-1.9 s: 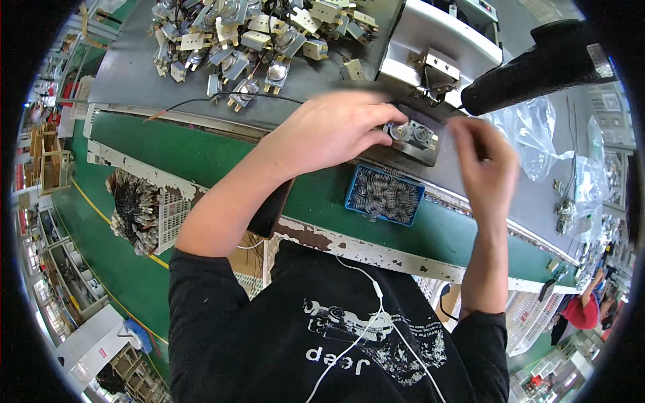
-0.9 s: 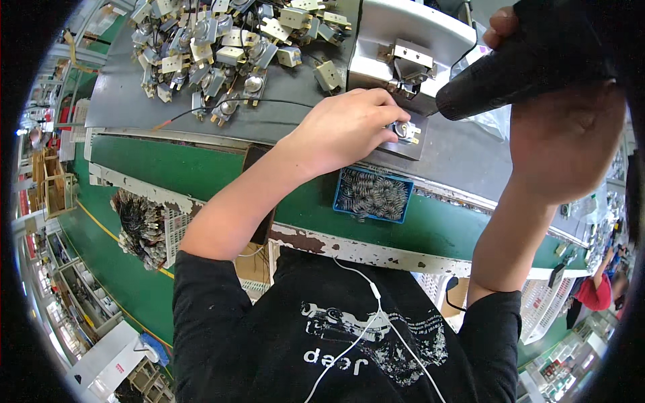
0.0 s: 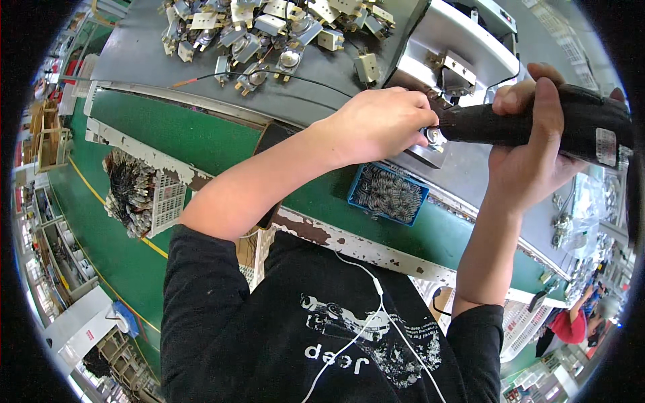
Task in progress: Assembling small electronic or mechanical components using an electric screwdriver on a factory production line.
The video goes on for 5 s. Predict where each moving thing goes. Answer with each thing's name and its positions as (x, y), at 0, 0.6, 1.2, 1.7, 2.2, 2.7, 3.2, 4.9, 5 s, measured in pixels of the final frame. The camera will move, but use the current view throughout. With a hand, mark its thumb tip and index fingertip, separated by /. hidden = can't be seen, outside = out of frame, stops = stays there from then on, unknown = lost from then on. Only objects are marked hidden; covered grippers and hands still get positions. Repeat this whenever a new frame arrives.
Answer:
black electric screwdriver: (539, 124) (542, 121) (540, 134) (537, 129) (530, 102) (541, 115) (536, 117) (526, 95) (528, 94)
left hand: (421, 143)/(428, 125) (424, 141)/(419, 129) (423, 139)/(421, 131) (423, 141)/(420, 132) (420, 143)/(416, 128) (422, 144)/(419, 124) (420, 143)/(420, 125) (420, 140)/(415, 122) (420, 141)/(415, 122)
right hand: (537, 88)/(546, 64) (529, 85)/(589, 70) (546, 102)/(599, 93) (535, 97)/(596, 81) (498, 69)/(536, 34) (525, 80)/(583, 54) (524, 84)/(590, 62) (482, 66)/(561, 27) (479, 68)/(561, 27)

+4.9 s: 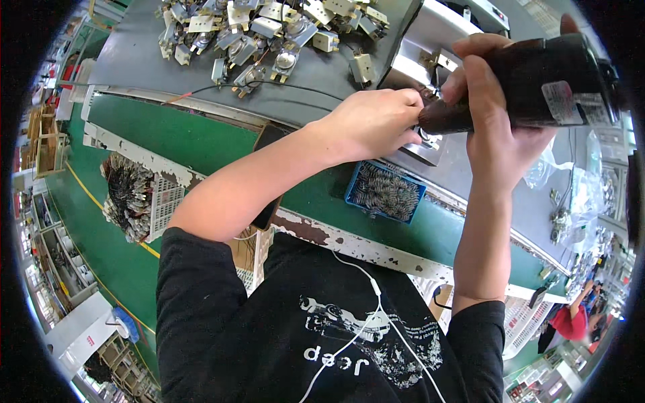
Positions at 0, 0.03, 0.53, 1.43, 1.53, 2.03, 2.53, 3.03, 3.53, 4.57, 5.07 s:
black electric screwdriver: (519, 91) (521, 89) (517, 92) (562, 93) (563, 96) (550, 81) (542, 73) (543, 124) (537, 122) (538, 121) (545, 105)
metal thermostat with capillary tube: (427, 139) (427, 140) (428, 140) (428, 139) (430, 138) (431, 139) (431, 139) (427, 136) (427, 137) (430, 138) (369, 109)
left hand: (416, 139)/(411, 121) (416, 140)/(410, 121) (417, 142)/(412, 121) (415, 145)/(424, 129) (417, 145)/(425, 129) (416, 144)/(425, 128) (418, 146)/(424, 129) (418, 145)/(425, 126) (418, 145)/(425, 127) (417, 140)/(432, 126) (339, 128)/(354, 112)
right hand: (473, 63)/(551, 21) (471, 64)/(551, 22) (470, 61)/(549, 26) (560, 50)/(577, 36) unknown

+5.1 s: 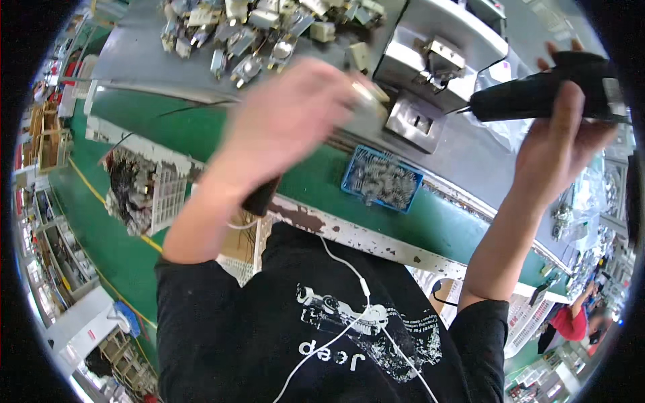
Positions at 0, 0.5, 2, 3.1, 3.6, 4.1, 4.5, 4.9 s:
black electric screwdriver: (549, 95) (550, 63) (550, 63) (550, 63) (566, 105) (565, 126) (540, 113) (533, 102)
metal thermostat with capillary tube: (367, 93) (192, 202) hidden hidden hidden hidden hidden hidden
metal thermostat with capillary tube: hidden hidden (521, 147) (437, 122) stops
left hand: (337, 112)/(352, 96) (194, 209)/(188, 202) (382, 109)/(415, 93) (414, 123)/(424, 114) (413, 129)/(423, 117) stops

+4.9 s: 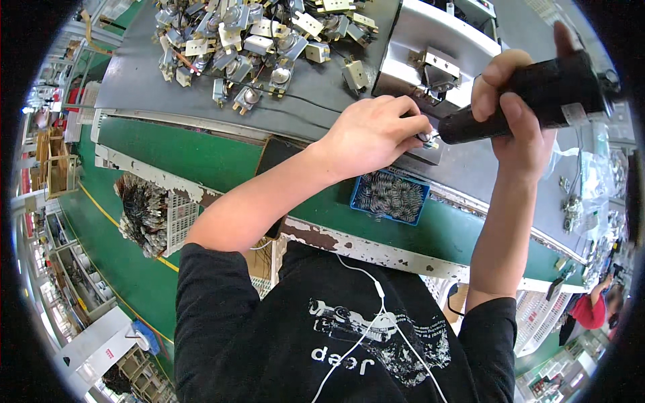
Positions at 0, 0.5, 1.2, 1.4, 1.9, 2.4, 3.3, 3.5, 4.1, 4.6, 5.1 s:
black electric screwdriver: (526, 103) (527, 103) (565, 149) (564, 141) (521, 96) (508, 84) (547, 98) (517, 55) stops
round metal cap with thin tube: hidden hidden hidden hidden hidden hidden (422, 120) (406, 122) (393, 127) (392, 127) (388, 128)
left hand: (416, 145)/(421, 132) (413, 144)/(421, 132) (439, 116)/(436, 104) (452, 10)/outside (415, 144)/(414, 125) (415, 144)/(412, 123) (415, 132)/(422, 109) (391, 132)/(404, 107) (382, 139)/(393, 115) (380, 140)/(392, 115) (375, 143)/(389, 118)
right hand: (511, 104)/(543, 24) (495, 86)/(544, 30) (608, 140)/(579, 67) unknown

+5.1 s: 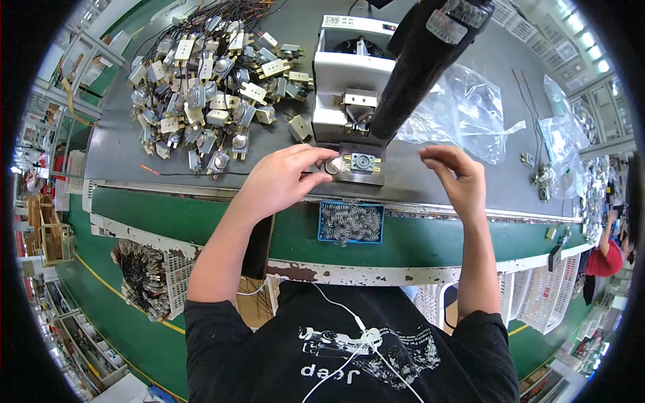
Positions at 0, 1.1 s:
right hand: (427, 161)/(427, 154) (475, 137)/(481, 136)

